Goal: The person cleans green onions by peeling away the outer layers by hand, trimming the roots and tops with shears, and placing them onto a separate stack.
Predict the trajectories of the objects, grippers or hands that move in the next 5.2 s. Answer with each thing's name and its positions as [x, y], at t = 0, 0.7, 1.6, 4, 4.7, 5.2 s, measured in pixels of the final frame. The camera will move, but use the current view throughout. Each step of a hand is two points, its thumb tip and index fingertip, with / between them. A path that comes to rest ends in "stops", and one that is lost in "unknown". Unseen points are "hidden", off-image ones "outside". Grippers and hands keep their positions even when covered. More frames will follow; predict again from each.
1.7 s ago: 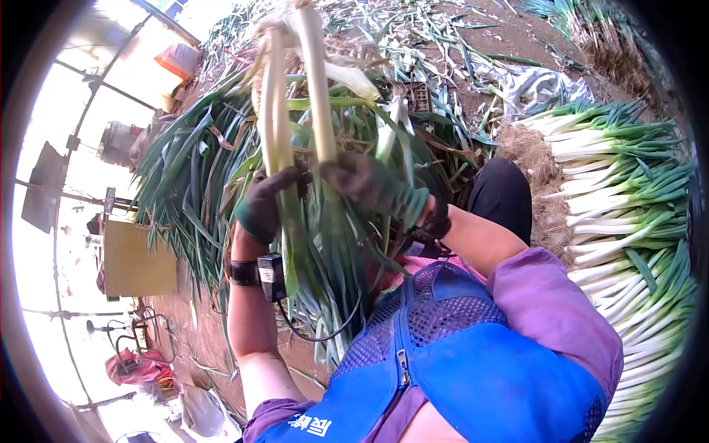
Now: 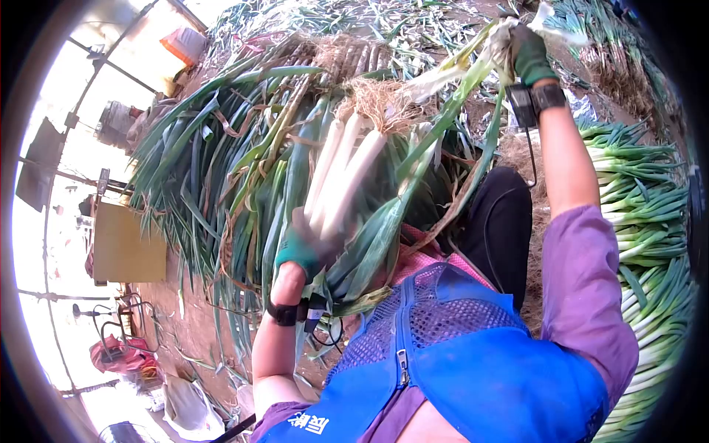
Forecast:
bunch of green onions: [319, 221] [284, 220] [295, 230] [461, 9] [612, 184] [606, 181]
single green onion: [388, 221] [388, 221] [388, 221] [388, 221] [388, 221] [446, 176]
handful of onion outer leaves: [476, 66] [428, 91] [398, 31] hidden hidden hidden
left hand: [342, 237]/[315, 219] [308, 234]/[308, 209] [320, 252]/[322, 219] [330, 177]/[337, 186] [398, 175]/[394, 176] [428, 196]/[407, 162]
right hand: [502, 24]/[497, 33] [433, 67]/[429, 57] [435, 17]/[429, 17] unknown

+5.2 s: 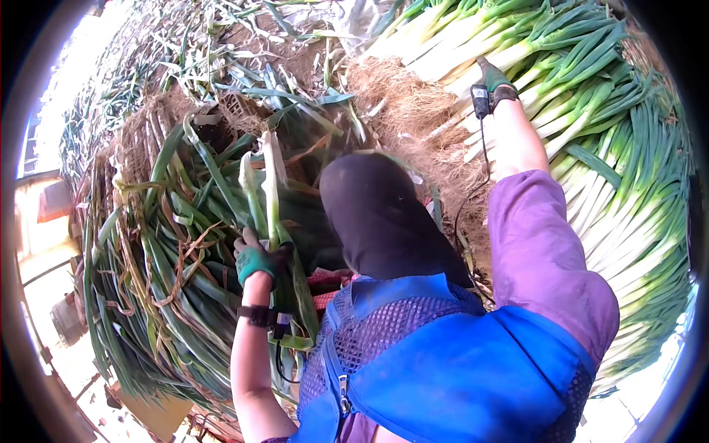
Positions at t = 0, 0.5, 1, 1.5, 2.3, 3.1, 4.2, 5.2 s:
bunch of green onions: [501, 64] [498, 88] hidden hidden hidden hidden hidden hidden
single green onion: [275, 241] [271, 238] [247, 271] [247, 280] [240, 344] [206, 336] hidden [581, 99]
strip of onion skin: hidden hidden hidden hidden [165, 206] [201, 263] hidden hidden
left hand: [286, 246]/[245, 227] [275, 254]/[258, 237] [250, 307]/[231, 283] [260, 312]/[236, 294] [236, 370]/[249, 352] [198, 343]/[215, 326] unknown
right hand: [477, 58]/[473, 76] [374, 112]/[365, 102] [216, 262]/[224, 258] [224, 275]/[222, 270] [163, 208]/[149, 176] [208, 278]/[196, 258] unknown

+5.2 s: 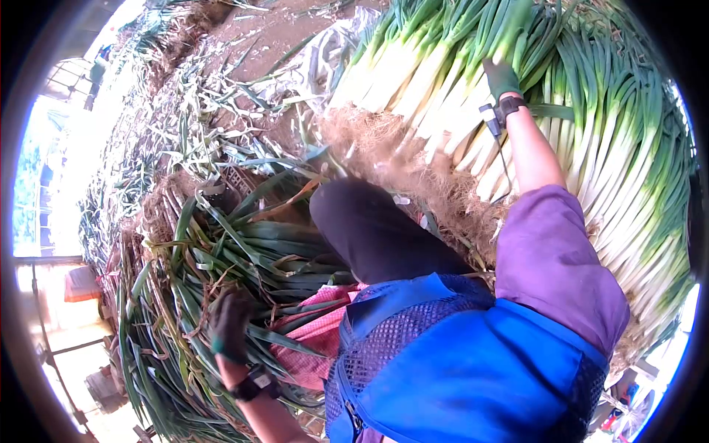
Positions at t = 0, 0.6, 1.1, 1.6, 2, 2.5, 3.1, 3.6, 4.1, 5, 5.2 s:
single green onion: [498, 61] [495, 83] [439, 86] hidden hidden hidden hidden hidden hidden hidden hidden
metal peeling tool with hose: hidden hidden hidden hidden [334, 240] [264, 282] [240, 282] [249, 267] [290, 266] [296, 284] [299, 290]
pair of thin green onions: hidden hidden hidden hidden [166, 345] [173, 341] [201, 308] [208, 319] [219, 324] [250, 284] [252, 282]
left hand: [231, 301]/[233, 290] [319, 277]/[324, 284] [361, 289]/[359, 285] [304, 301]/[310, 294] [196, 344]/[186, 332] [183, 347]/[180, 349] [244, 289]/[225, 281] [275, 269]/[279, 268] [238, 339]/[224, 339] [265, 276]/[267, 278] [265, 275]/[268, 275]
right hand: [484, 58]/[490, 63] [477, 80]/[484, 90] [420, 100]/[431, 87] [333, 253]/[328, 252] [311, 237]/[316, 240] [307, 288]/[305, 284] [289, 304]/[283, 300] [252, 271]/[255, 258] [303, 276]/[287, 245] [320, 302]/[321, 288] [325, 310]/[323, 292]

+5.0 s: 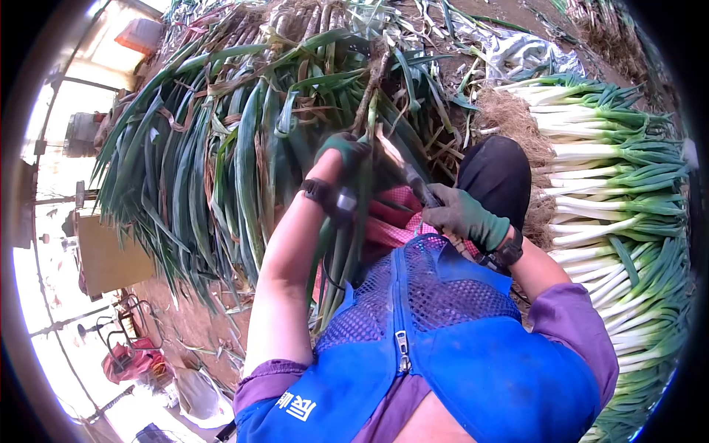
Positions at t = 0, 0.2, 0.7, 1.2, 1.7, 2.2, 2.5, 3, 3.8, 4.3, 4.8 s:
metal peeling tool with hose: [414, 179] [414, 186] [438, 133] [427, 144] [429, 152] [451, 130] [412, 179] [419, 165] [406, 142] [406, 177] [408, 127]
pair of thin green onions: [358, 138] [360, 138] [362, 140] [381, 115] [381, 115] [381, 115] [375, 137] [384, 141] [385, 159] [383, 155] [385, 163]
dry brown leaf: hidden hidden hidden [426, 89] [432, 100] [439, 173] hidden hidden hidden hidden hidden
left hand: [370, 146]/[363, 149] [367, 145]/[365, 148] [367, 145]/[358, 143] [402, 115]/[401, 122] [413, 144]/[418, 143] [403, 199]/[404, 189] [368, 166]/[354, 146] [388, 160]/[379, 156] [386, 190]/[377, 191] [371, 196]/[373, 185] [382, 185]/[378, 190]
right hand: [424, 214]/[426, 203] [426, 225]/[427, 208] [438, 168]/[434, 156] [419, 180]/[442, 132] [423, 173]/[431, 142] [439, 165]/[442, 157] [422, 211]/[426, 199] [420, 198]/[428, 187] [407, 166]/[416, 159] [412, 201]/[421, 195] [402, 144]/[412, 143]

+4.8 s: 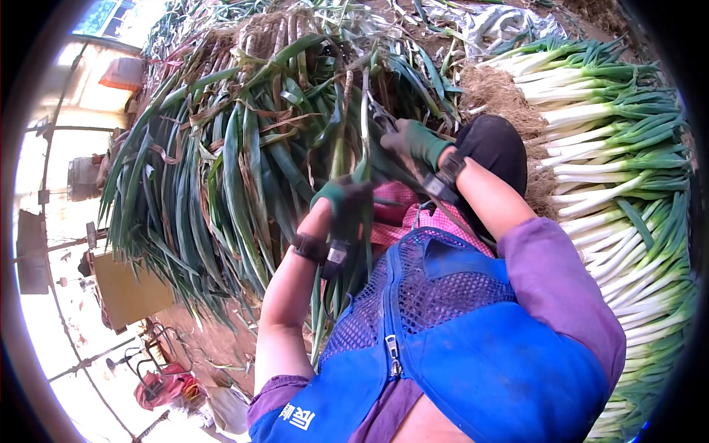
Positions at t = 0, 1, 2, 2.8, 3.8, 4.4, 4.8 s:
metal peeling tool with hose: [387, 122] [386, 192] [393, 211] [387, 173] [375, 161] [403, 143] [400, 146]
pair of thin green onions: [353, 164] [343, 163] [345, 178] [350, 175] [337, 162] [347, 133] [347, 133]
thick green onion: hidden hidden hidden hidden hidden [240, 105] [292, 133]
left hand: [369, 183]/[366, 189] [347, 172]/[343, 170] [347, 193]/[337, 192] [347, 190]/[340, 184] [339, 179]/[343, 181] [258, 111]/[237, 103] [299, 154]/[283, 143]
right hand: [384, 140]/[395, 136] [406, 226]/[412, 215] [413, 242]/[416, 222] [401, 204]/[405, 190] [385, 182]/[395, 177] [398, 163]/[404, 166] [397, 168]/[407, 170]

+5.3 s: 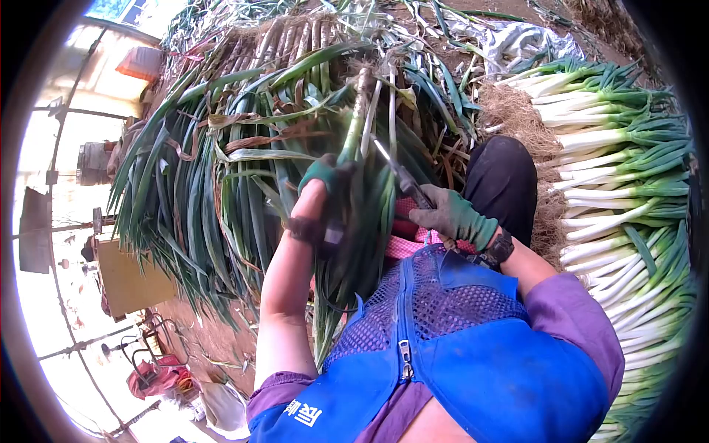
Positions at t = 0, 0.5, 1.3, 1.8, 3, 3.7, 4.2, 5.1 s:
metal peeling tool with hose: [409, 184] [401, 197] [398, 198] [396, 148] [391, 174] stops
thick green onion: [348, 153] [352, 157] [343, 145] [358, 153] [351, 141] [363, 156] [364, 149] [364, 149]
left hand: [354, 165]/[345, 165] [358, 172]/[353, 170] [338, 148]/[348, 157] [355, 160]/[361, 171] [345, 148]/[352, 156] [344, 162]/[337, 165] [256, 108]/[240, 94] [253, 99]/[233, 100]
right hand: [412, 221]/[416, 210] [411, 228]/[421, 220] [411, 228]/[420, 220] [398, 172]/[407, 173] [395, 203]/[390, 216] [398, 190]/[413, 175] [400, 207]/[410, 163] [397, 202]/[406, 162]

